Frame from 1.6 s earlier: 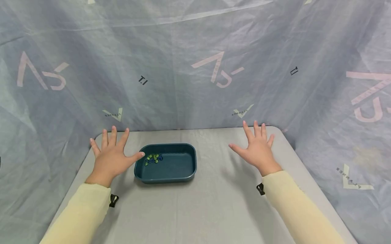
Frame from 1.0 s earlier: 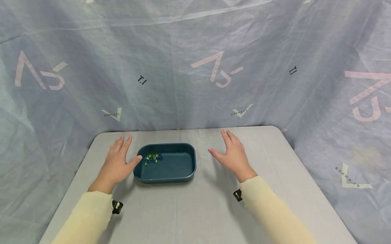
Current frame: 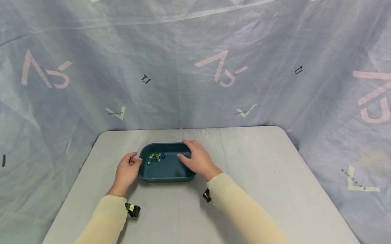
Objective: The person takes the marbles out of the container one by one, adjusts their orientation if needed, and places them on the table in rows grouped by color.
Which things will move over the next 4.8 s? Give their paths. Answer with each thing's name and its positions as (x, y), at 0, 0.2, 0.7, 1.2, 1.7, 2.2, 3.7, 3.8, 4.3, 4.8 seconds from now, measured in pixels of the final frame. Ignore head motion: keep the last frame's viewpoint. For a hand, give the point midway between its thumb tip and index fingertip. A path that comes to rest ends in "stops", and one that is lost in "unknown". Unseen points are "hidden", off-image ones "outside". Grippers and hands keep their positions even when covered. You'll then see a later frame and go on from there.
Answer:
blue glass marble: (163, 157) (163, 157) (163, 157) (163, 157) (163, 157) (163, 155) (165, 155) (167, 152) (183, 147) (204, 142)
right hand: (180, 148) (175, 148) (164, 151) (165, 154) (164, 155) (162, 155) (166, 156) (167, 154) (183, 148) (204, 143)

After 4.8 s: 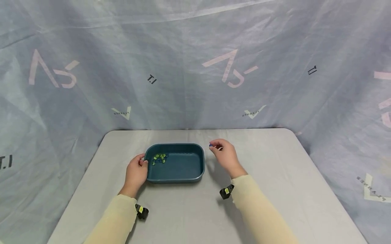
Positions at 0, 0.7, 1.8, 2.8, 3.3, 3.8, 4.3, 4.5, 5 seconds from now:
blue glass marble: (211, 145) (213, 153) (213, 157) stops
right hand: (211, 146) (214, 154) (214, 159) (213, 157) (210, 149) (191, 145) (171, 149) (167, 150) (164, 155)

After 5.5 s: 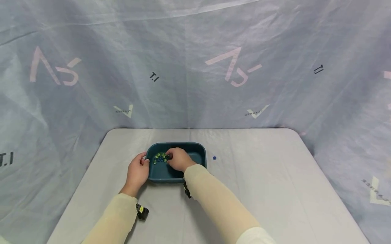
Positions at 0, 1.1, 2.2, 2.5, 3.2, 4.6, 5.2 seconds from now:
blue glass marble: (167, 157) (168, 158) (167, 161) (173, 163) (189, 159) (224, 152) (224, 153)
right hand: (167, 159) (168, 161) (167, 162) (173, 164) (189, 160) (224, 153) (224, 153)

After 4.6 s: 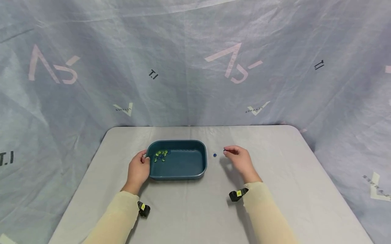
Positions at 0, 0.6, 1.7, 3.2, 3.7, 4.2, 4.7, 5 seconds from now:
right hand: (225, 151) (225, 151) (224, 156) (223, 156) (224, 155) (216, 146) (193, 145) (182, 144)

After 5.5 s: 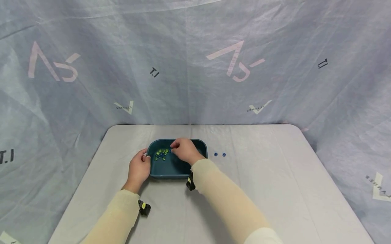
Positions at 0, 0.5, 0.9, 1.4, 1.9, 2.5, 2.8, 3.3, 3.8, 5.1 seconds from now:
blue glass marble: (170, 150) (170, 150) (170, 150) (170, 151) (169, 153) (168, 153) (172, 154) (186, 155) (204, 153) (235, 152)
right hand: (171, 149) (170, 151) (168, 151) (169, 152) (169, 156) (168, 155) (171, 155) (186, 156) (204, 154) (235, 153)

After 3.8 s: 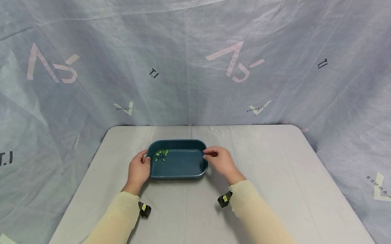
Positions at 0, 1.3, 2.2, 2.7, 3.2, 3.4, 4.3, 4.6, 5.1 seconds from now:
blue glass marble: (204, 154) (235, 153) (234, 156) (233, 156) (233, 156) (233, 156) hidden hidden (233, 156)
right hand: (204, 155) (235, 153) (235, 157) (233, 157) (233, 157) (233, 157) (232, 152) (224, 149) (204, 146)

